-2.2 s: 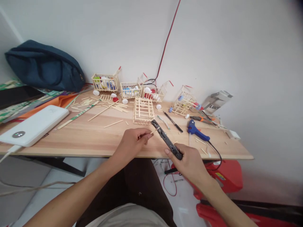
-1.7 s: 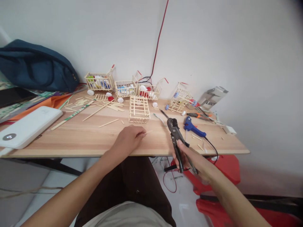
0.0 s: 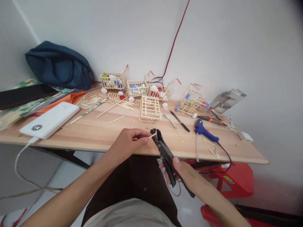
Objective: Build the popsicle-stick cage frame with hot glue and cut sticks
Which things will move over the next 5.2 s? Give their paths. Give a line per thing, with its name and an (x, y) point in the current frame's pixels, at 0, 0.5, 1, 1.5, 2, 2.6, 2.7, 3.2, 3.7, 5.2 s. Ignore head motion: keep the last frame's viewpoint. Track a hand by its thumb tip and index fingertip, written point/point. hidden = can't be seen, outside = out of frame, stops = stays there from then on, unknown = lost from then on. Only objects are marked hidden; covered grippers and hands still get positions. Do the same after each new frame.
black cutting pliers: (164, 151) (169, 150) (171, 150) (172, 150) (175, 149) (174, 150) (174, 150) (175, 153) (178, 147) (181, 116)
short wooden stick: (149, 137) (155, 138) (157, 138) (159, 139) (161, 140) (162, 141) (161, 142) (163, 141) (163, 136) (161, 126)
left hand: (149, 138)/(152, 137) (155, 140)/(158, 138) (156, 140)/(161, 139) (158, 140)/(164, 139) (162, 141)/(167, 142) (161, 142)/(167, 142) (161, 143)/(167, 143) (162, 143)/(169, 143) (162, 138)/(166, 137) (157, 127)/(155, 130)
right hand: (173, 157)/(162, 171) (178, 158)/(167, 170) (178, 159)/(171, 170) (177, 161)/(176, 173) (178, 162)/(181, 176) (175, 161)/(179, 174) (175, 161)/(179, 175) (173, 163)/(177, 174) (176, 157)/(183, 173) (168, 125)/(171, 131)

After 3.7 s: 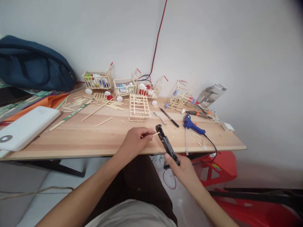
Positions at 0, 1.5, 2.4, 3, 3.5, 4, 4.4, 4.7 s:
black cutting pliers: (167, 144) (169, 113) (169, 120) (167, 118) (168, 116) (154, 120) (141, 125) (141, 127)
short wooden stick: (152, 135) (150, 125) (109, 117) (107, 121) (99, 122) stops
long wooden stick: (95, 111) (95, 111) (95, 111) (95, 111) (99, 119) (104, 133) (129, 149) (131, 148)
left hand: (151, 137)/(155, 135) (145, 127)/(143, 129) (110, 116)/(109, 119) (108, 119)/(108, 120) (93, 109)/(97, 110) (105, 127)/(104, 133) (131, 143)/(129, 150) (127, 141)/(127, 143)
right hand: (166, 154)/(174, 169) (157, 124)/(160, 129) (160, 128)/(161, 138) (159, 124)/(160, 129) (159, 124)/(159, 132) unknown

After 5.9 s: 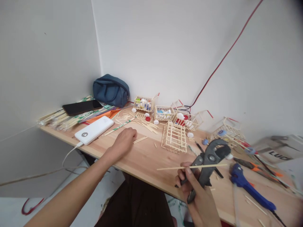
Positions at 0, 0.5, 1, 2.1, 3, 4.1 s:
black cutting pliers: (206, 165) (200, 164) (201, 153) (183, 137) (165, 136) (155, 136)
short wooden stick: (140, 139) (140, 138) (150, 145) (157, 149) (146, 147) (144, 147)
long wooden stick: (192, 167) (187, 167) (187, 158) (166, 138) (154, 137) (151, 139)
left hand: (133, 137)/(134, 140) (131, 138)/(135, 141) (151, 148)/(149, 151) (156, 159)/(154, 159) (144, 154)/(144, 155) (144, 153)/(144, 155)
right hand: (186, 167)/(186, 167) (181, 168)/(182, 168) (183, 161)/(185, 163) (166, 144)/(165, 144) (152, 145)/(155, 142) (148, 145)/(149, 144)

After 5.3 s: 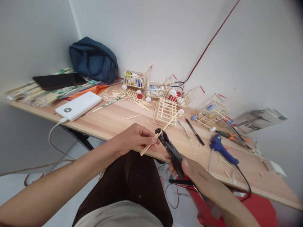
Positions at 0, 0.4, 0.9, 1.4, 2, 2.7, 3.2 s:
black cutting pliers: (172, 151) (172, 153) (162, 147) (148, 138) (142, 130) (155, 132) (160, 132)
short wooden stick: (149, 145) (151, 148) (143, 146) (130, 140) (126, 133) (117, 116) hidden
long wooden stick: (160, 133) (164, 137) (153, 136) (139, 128) (133, 125) (118, 117) hidden
left hand: (161, 141)/(159, 146) (163, 146)/(158, 152) (156, 143)/(149, 149) (141, 135)/(137, 143) (136, 129)/(132, 135) (125, 113)/(120, 118) (135, 117)/(133, 115)
right hand: (180, 159)/(174, 171) (178, 158)/(174, 173) (165, 153)/(168, 168) (149, 144)/(158, 157) (144, 134)/(154, 150) (158, 134)/(159, 149) (163, 133)/(162, 150)

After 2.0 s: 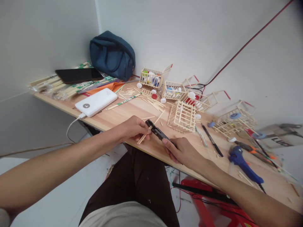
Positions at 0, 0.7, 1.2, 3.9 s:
black cutting pliers: (160, 134) (173, 137) (179, 137) hidden
short wooden stick: (143, 136) (134, 116) hidden hidden
long wooden stick: (151, 127) (136, 117) hidden hidden
left hand: (154, 133)/(150, 138) (143, 113)/(137, 119) (149, 117)/(148, 115) (137, 85)/(140, 87)
right hand: (163, 139)/(171, 156) (178, 140)/(176, 156) (184, 140)/(180, 158) unknown

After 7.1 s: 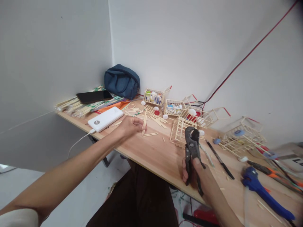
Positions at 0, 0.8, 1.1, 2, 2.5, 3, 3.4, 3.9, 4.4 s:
black cutting pliers: (192, 150) (189, 135) (192, 135) (179, 135) (187, 163) (183, 164) (179, 162) stops
short wooden stick: (144, 125) (170, 155) (171, 154) (163, 161) (161, 156) (164, 160) stops
medium wooden stick: (145, 122) (172, 153) (173, 152) (165, 157) (163, 151) (166, 158) stops
left hand: (149, 129)/(147, 129) (170, 159)/(174, 161) (168, 167)/(171, 166) (171, 158)/(168, 164) (168, 155)/(163, 162) (172, 162)/(169, 167) (170, 163)/(171, 168) (173, 166)/(170, 170) (173, 163)/(166, 170)
right hand: (191, 156)/(183, 167) (174, 141)/(177, 152) (176, 140)/(178, 150) (167, 144)/(171, 156) (196, 172)/(186, 182) (193, 171)/(193, 193) (186, 173)/(188, 191) (186, 174)/(195, 194) (182, 173)/(189, 189)

